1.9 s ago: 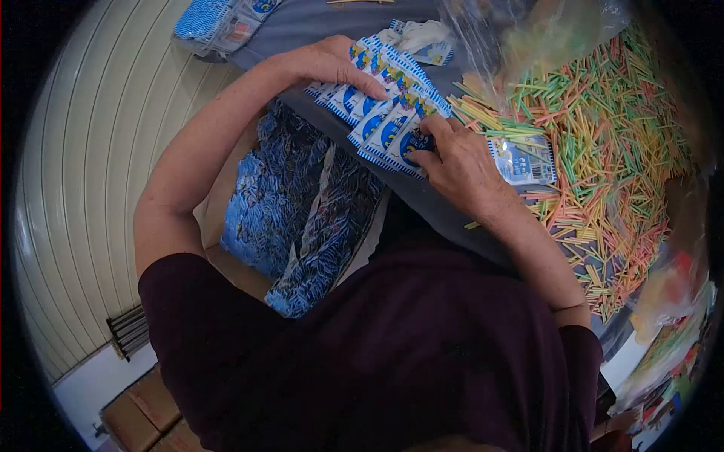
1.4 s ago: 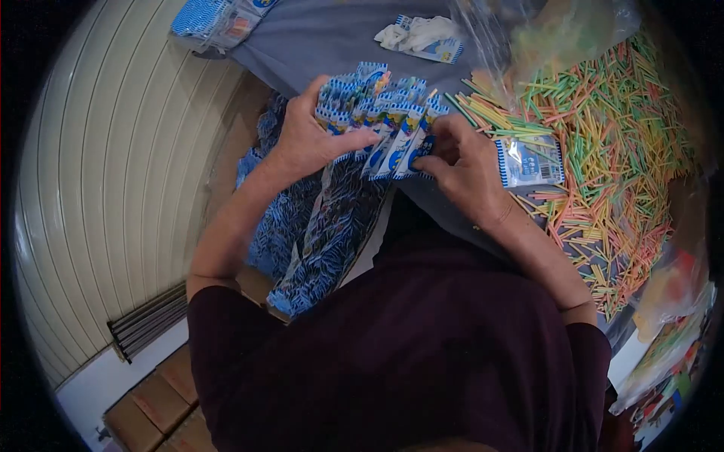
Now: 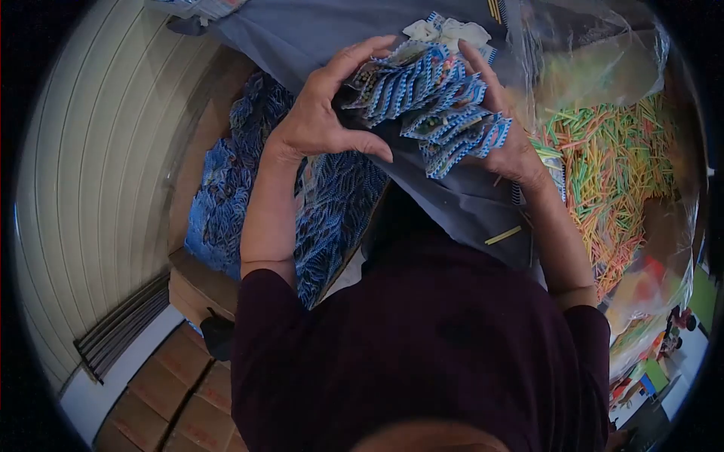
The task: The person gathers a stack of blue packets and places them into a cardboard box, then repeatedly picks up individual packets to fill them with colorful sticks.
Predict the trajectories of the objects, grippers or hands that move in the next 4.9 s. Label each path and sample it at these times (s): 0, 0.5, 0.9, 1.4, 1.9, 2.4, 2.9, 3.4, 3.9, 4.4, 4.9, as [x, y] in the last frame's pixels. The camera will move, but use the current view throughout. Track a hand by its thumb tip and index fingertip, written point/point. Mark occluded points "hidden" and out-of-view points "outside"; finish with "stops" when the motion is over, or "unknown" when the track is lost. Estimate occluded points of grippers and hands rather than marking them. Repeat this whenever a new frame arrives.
stack of blue packets: [428, 102] [417, 85] [405, 70] [423, 74] [427, 86] [429, 92] [420, 90] [429, 91] [439, 89] [244, 226] [267, 237]
left hand: [388, 159]/[397, 51] [408, 131]/[393, 21] [401, 140]/[385, 12] [424, 143]/[392, 4] [423, 121]/[403, 6] [436, 156]/[414, 27] [444, 154]/[436, 32] [422, 125]/[392, 17] [427, 134]/[417, 79] [260, 235]/[226, 214] [247, 217]/[258, 202]
right hand: [439, 160]/[458, 46] [425, 139]/[439, 44] [435, 152]/[470, 13] [432, 156]/[464, 26] [436, 164]/[477, 24] [432, 156]/[473, 28] [445, 133]/[443, 87] [442, 164]/[486, 13] [454, 122]/[428, 49] [263, 217]/[221, 223] [295, 242]/[265, 230]

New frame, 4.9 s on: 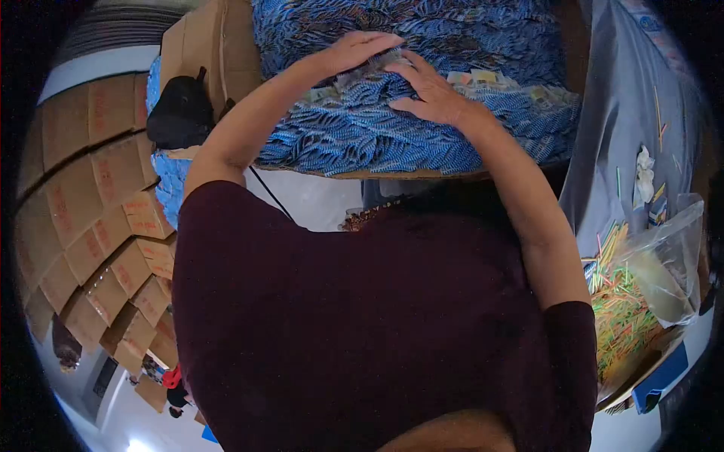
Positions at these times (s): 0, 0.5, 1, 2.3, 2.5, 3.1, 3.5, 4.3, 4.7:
stack of blue packets: [373, 72] [399, 80] [402, 80] hidden hidden hidden hidden hidden hidden
left hand: [391, 38]/[401, 40] [400, 63]/[407, 61] [399, 64]/[399, 65] [403, 70]/[397, 50] [624, 160]/[634, 139] [648, 208]/[654, 197] [584, 310]/[590, 309] [572, 301]/[575, 305] [586, 302]/[592, 307]
right hand: [392, 107]/[384, 65] [429, 98]/[416, 84] [434, 102]/[420, 87] [556, 318]/[567, 308] [559, 340]/[570, 334] [550, 374]/[559, 373] [542, 372]/[557, 370] [555, 369]/[567, 363] [577, 359]/[585, 360]

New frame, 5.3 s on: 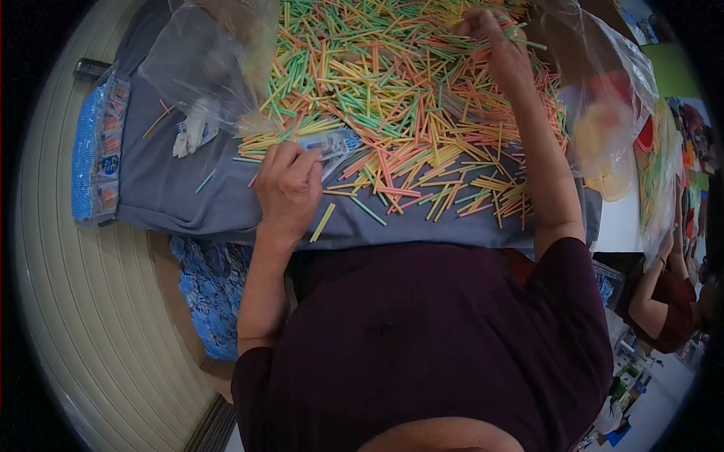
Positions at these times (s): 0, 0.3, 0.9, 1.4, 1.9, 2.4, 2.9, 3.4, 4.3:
blue and white packet: [326, 147] [327, 153] [411, 72] [416, 66] [421, 62] [425, 64] [403, 77] [379, 124] [384, 78]
handful of colorful sticks: [503, 32] [487, 24] [448, 37] [473, 37] [445, 36] [457, 47] [412, 67] [381, 134] hidden
left hand: [310, 163]/[312, 154] [310, 167]/[310, 157] [395, 96]/[390, 85] [405, 87]/[400, 74] [413, 81]/[407, 68] [411, 87]/[407, 73] [387, 99]/[386, 84] [349, 135]/[345, 110] [369, 98]/[366, 92]
right hand: [475, 14]/[456, 17] [471, 12]/[451, 25] outside/[401, 22] [459, 21]/[400, 31] [450, 12]/[388, 27] [429, 32]/[407, 37] [429, 70]/[418, 60] [429, 94]/[418, 86] [413, 44]/[395, 20]

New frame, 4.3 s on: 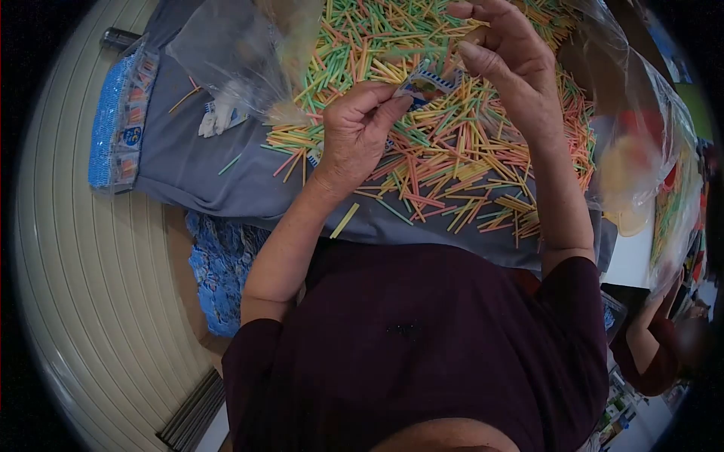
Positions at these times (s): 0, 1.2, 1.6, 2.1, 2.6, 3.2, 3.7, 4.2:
blue and white packet: [424, 86] [397, 88] [386, 115] [341, 159] [276, 158] [249, 165] stops
left hand: [407, 105]/[405, 98] [397, 100]/[397, 87] [364, 125]/[367, 107] [360, 152]/[348, 132] [291, 166]/[281, 141] [252, 159]/[252, 146] [363, 168]/[361, 148] [363, 173]/[366, 148]
right hand: [460, 59]/[444, 31] [401, 100]/[383, 62] [415, 122]/[394, 75] [375, 146]/[331, 144] [366, 149]/[325, 129] [402, 188]/[395, 182] [539, 78]/[533, 58] [557, 136]/[551, 111]

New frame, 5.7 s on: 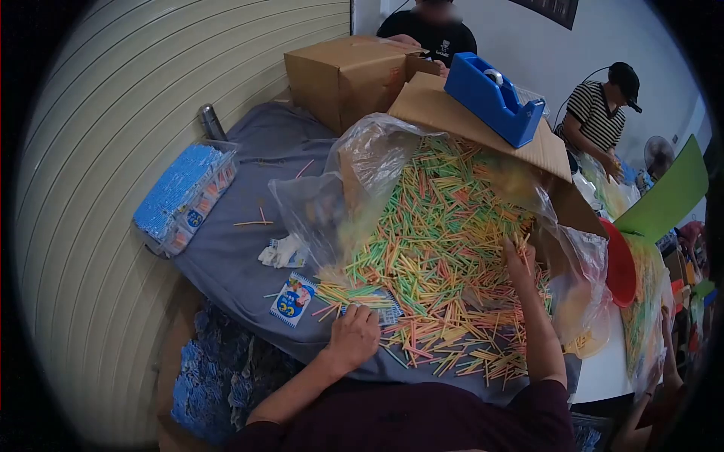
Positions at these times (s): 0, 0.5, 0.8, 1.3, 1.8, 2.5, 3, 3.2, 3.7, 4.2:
blue and white packet: [378, 310] [378, 310] [378, 307] [376, 305] [437, 262] [433, 260] [428, 244] [431, 254] [408, 281] [409, 280]
handful of colorful sticks: hidden [497, 247] [488, 251] [511, 237] [491, 253] [459, 252] hidden hidden hidden hidden
left hand: [374, 325]/[371, 327] [367, 323]/[365, 325] [364, 322]/[361, 325] [368, 307]/[361, 302] [435, 280]/[431, 274] [441, 271]/[444, 263] [421, 248]/[428, 248] [425, 251]/[431, 253] [398, 291]/[398, 282] [388, 296]/[396, 280]
right hand: [502, 243]/[502, 249] [487, 248]/[486, 239] [481, 255]/[480, 242] [499, 229]/[486, 240] [509, 233]/[453, 227] [435, 252]/[423, 247] [477, 208]/[475, 197] [437, 267]/[436, 247] [423, 280]/[420, 277] [414, 281]/[410, 278]

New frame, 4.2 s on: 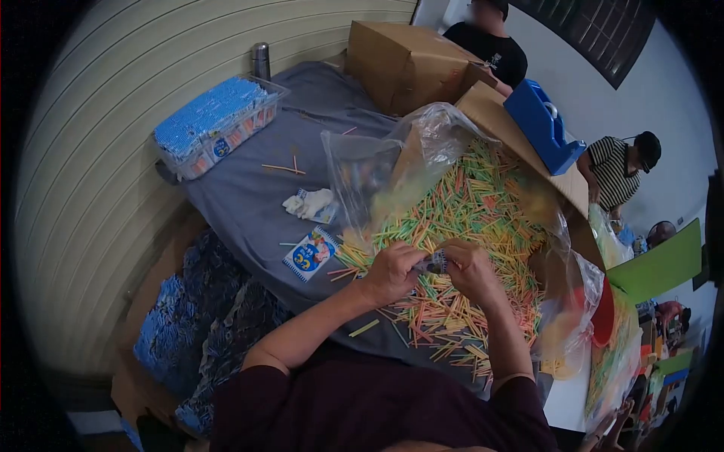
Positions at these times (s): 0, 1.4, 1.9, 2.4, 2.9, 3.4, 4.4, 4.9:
blue and white packet: [433, 262] [410, 263] [379, 272] [322, 253] stops
handful of colorful sticks: hidden hidden hidden hidden hidden [512, 246] [520, 244] [494, 259]
left hand: [413, 271]/[427, 257] [414, 267]/[418, 257] [365, 281]/[366, 276] [341, 259]/[345, 237] [393, 301]/[399, 291] [391, 291]/[396, 289] [384, 290]/[383, 289] [388, 284]/[389, 282]
right hand: [444, 263]/[441, 259] [495, 258]/[497, 240] [394, 286]/[389, 273] [508, 279]/[503, 262] [511, 290]/[505, 275] [500, 255]/[503, 242] [517, 240]/[511, 242] [481, 251]/[480, 255]

